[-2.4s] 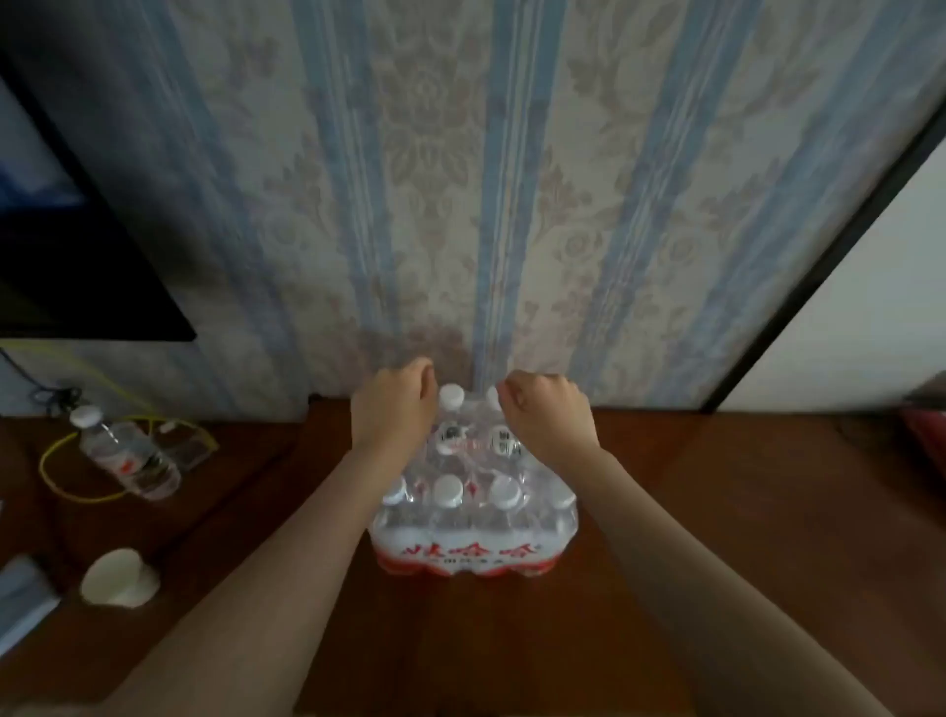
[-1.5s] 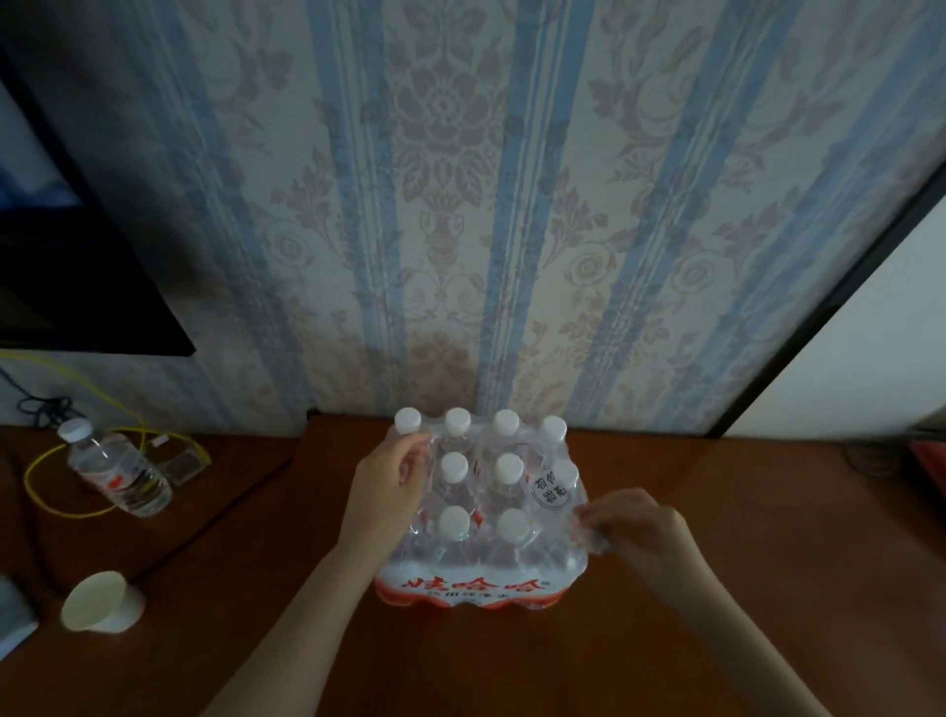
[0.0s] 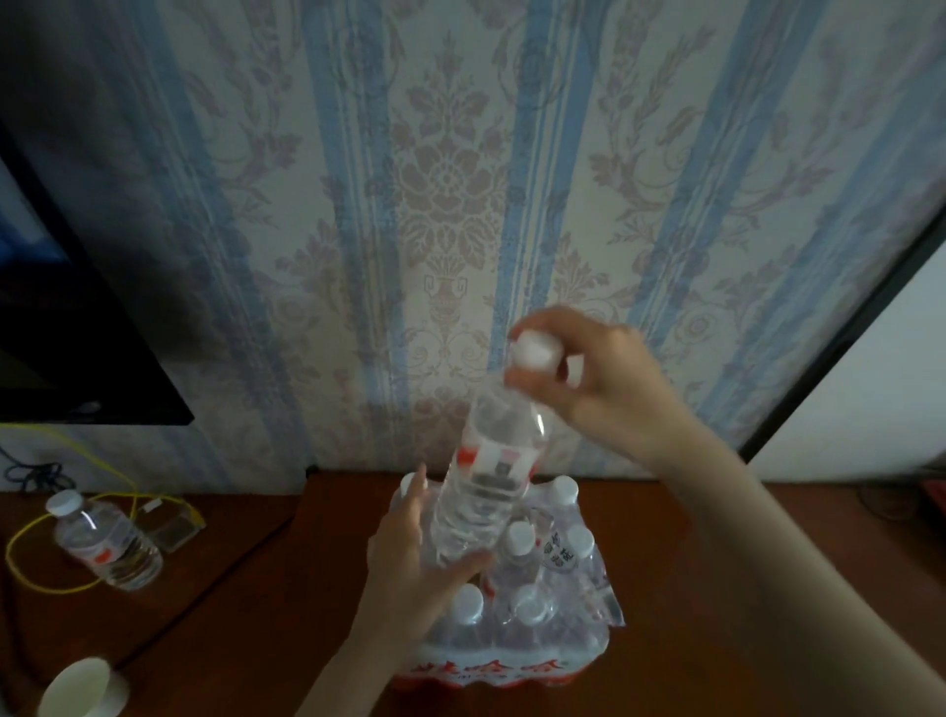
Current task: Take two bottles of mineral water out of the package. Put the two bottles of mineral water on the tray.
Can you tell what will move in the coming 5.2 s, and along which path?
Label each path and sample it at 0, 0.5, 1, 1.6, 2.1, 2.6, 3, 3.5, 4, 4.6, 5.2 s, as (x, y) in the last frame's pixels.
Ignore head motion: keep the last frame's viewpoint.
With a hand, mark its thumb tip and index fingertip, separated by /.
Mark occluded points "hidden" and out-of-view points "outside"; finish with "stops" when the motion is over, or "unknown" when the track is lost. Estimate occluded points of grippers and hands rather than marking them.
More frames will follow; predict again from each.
clear water bottle with white cap: (492, 458) (472, 471) (445, 451) (425, 473) (424, 473) (421, 474) (408, 448) (530, 402) outside outside outside
clear water bottle with white cap: (516, 560) (516, 560) (496, 561) (474, 562) (471, 565) (473, 558) (518, 472) (638, 444) outside outside outside
left hand: (498, 550)/(426, 457) (519, 473)/(493, 441) (481, 443)/(463, 417) (460, 463)/(446, 434) (456, 472)/(443, 445) (453, 465)/(441, 447) (438, 436)/(435, 428) (558, 386)/(551, 374) outside outside outside
right hand: (502, 372)/(509, 343) (464, 351)/(483, 316) (522, 544)/(519, 519) (490, 571)/(478, 514) (459, 573)/(457, 514) (449, 555)/(457, 523) (536, 395)/(541, 399) (660, 288)/(648, 309) outside outside outside

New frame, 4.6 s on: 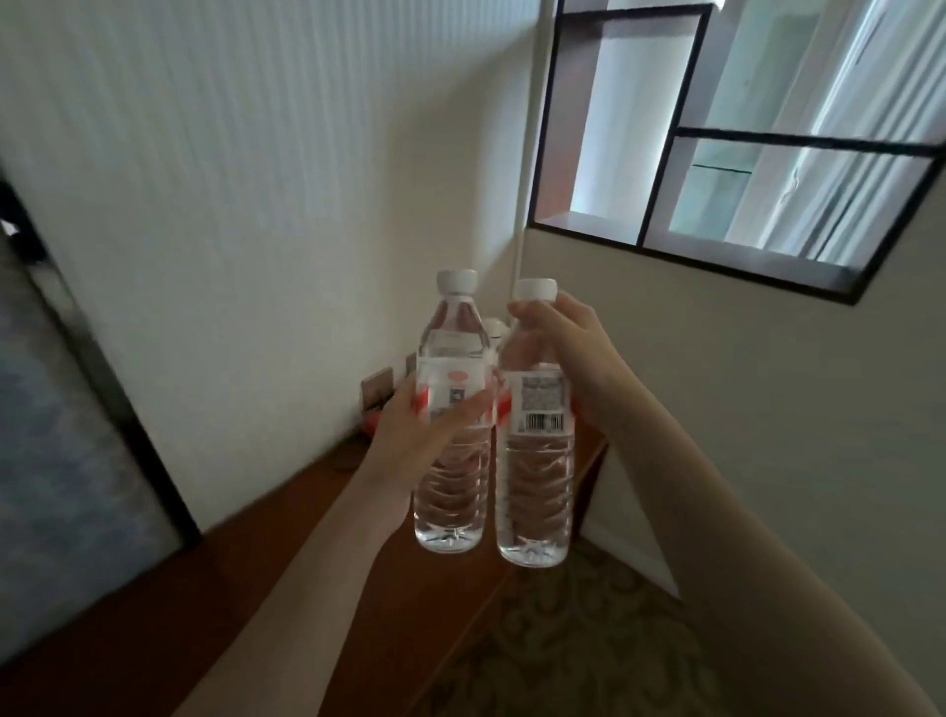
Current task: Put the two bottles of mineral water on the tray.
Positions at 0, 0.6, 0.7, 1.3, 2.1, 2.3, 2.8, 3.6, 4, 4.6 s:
clear water bottle with white cap: (452, 414) (574, 336) (580, 334) (589, 372) (546, 413) (545, 412) (559, 402) (542, 357) (480, 337) (444, 350)
clear water bottle with white cap: (535, 424) (618, 325) (621, 323) (607, 361) (573, 388) (570, 389) (573, 390) (551, 351) (499, 324) (458, 342)
left hand: (500, 396)/(473, 367) (593, 349)/(562, 323) (597, 344)/(566, 326) (590, 376)/(571, 367) (549, 415)/(528, 409) (552, 412)/(526, 409) (567, 376)/(523, 366) (535, 334)/(520, 335) (472, 324)/(460, 312) (434, 338)/(419, 327)
right hand: (508, 307)/(505, 318) (588, 288)/(590, 283) (590, 293)/(593, 283) (592, 354)/(582, 348) (559, 381)/(550, 375) (557, 384)/(548, 378) (562, 386)/(543, 365) (529, 329)/(525, 322) (482, 308)/(483, 300) (446, 332)/(442, 325)

